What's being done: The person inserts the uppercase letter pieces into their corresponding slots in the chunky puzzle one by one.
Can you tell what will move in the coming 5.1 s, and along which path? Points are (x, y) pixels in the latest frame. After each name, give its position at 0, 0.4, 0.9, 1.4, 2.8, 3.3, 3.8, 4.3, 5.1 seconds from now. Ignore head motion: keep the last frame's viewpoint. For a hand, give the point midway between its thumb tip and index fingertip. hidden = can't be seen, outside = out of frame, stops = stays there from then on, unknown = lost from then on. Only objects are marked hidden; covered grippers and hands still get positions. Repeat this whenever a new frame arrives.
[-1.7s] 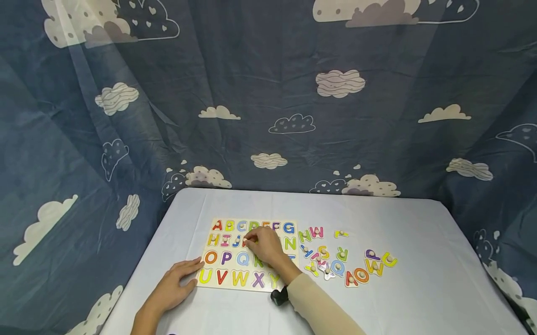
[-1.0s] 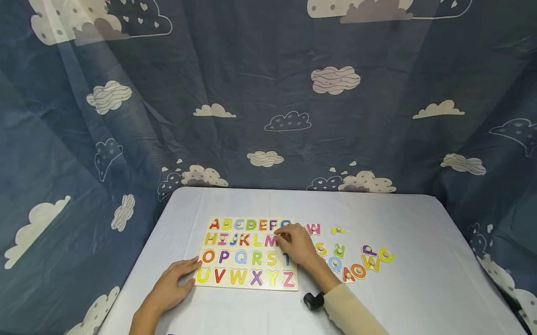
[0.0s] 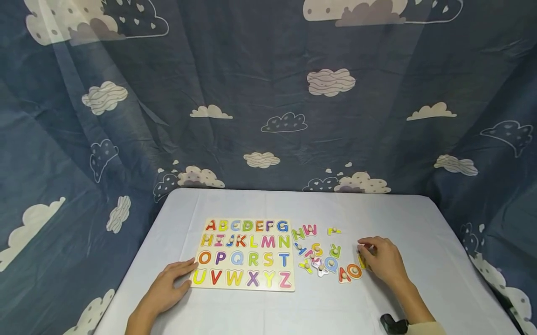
yellow letter L piece: (334, 231) (334, 231) (332, 231) (331, 229) (264, 234) (251, 242) stops
right hand: (365, 243) (351, 234) (342, 229) (337, 225) (267, 231) (258, 238) (258, 239) (266, 233) (313, 221)

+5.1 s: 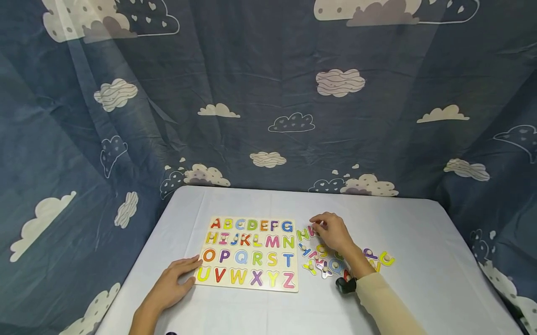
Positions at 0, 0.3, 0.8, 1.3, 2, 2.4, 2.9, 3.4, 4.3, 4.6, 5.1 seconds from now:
pink letter M piece: (313, 231) (314, 231) (314, 230) (305, 233) (277, 234) (270, 239) stops
right hand: (318, 222) (321, 227) (322, 229) (312, 231) (285, 234) (279, 238) (279, 241) (287, 237) (315, 230) (309, 232) (311, 234)

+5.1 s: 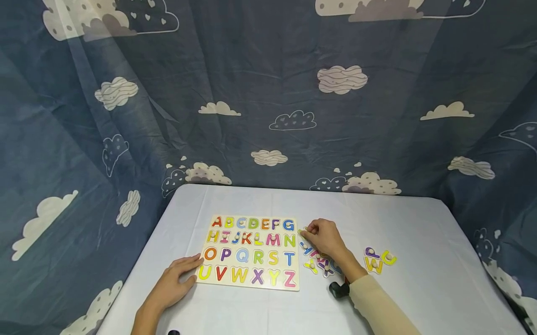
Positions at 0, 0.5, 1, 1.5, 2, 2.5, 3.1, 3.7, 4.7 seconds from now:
green letter N piece: (303, 233) (303, 228) (291, 232) (288, 239) stops
right hand: (312, 233) (313, 228) (301, 231) (295, 238) (295, 239) (297, 236) (327, 237) (367, 262) (366, 263)

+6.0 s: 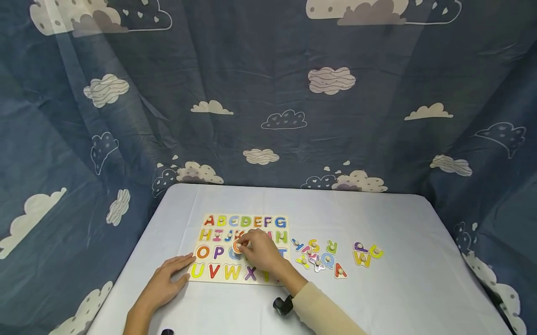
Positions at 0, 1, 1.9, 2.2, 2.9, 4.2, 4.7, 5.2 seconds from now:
orange letter O piece: (239, 246) (202, 252) stops
purple letter P piece: (360, 248) (360, 248) (360, 248) (360, 248) hidden (354, 242) (331, 236) (300, 232)
right hand: (246, 245) (211, 249) (218, 248) (243, 243) (329, 228) (361, 240) (336, 233) (305, 231)

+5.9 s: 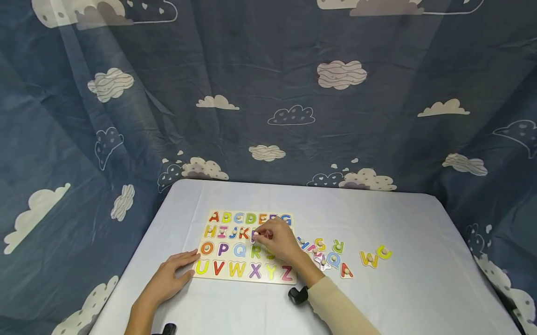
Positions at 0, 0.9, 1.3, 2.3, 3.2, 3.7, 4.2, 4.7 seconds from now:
purple letter P piece: (255, 236) (222, 247) stops
light blue letter Q piece: (333, 260) (333, 260) (333, 260) (333, 260) (333, 260) (333, 259) (331, 257) (327, 246)
right hand: (262, 235) (229, 245) (229, 245) (303, 241) (346, 258) (343, 257) (339, 257) (334, 245)

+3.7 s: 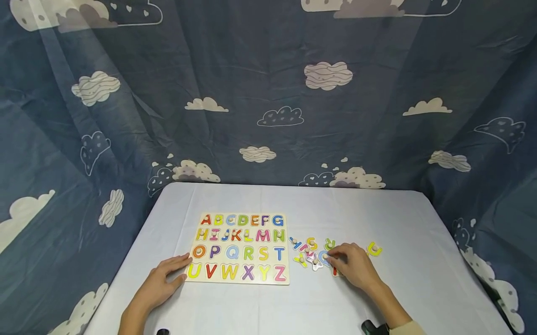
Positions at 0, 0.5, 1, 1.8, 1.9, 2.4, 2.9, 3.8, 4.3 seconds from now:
light blue letter Q piece: (325, 258) (323, 256) (318, 245) (264, 238) (258, 241) (234, 250) stops
right hand: (334, 256) (331, 256) (325, 244) (271, 239) (266, 239) (243, 246) (239, 249) (248, 247) (284, 236)

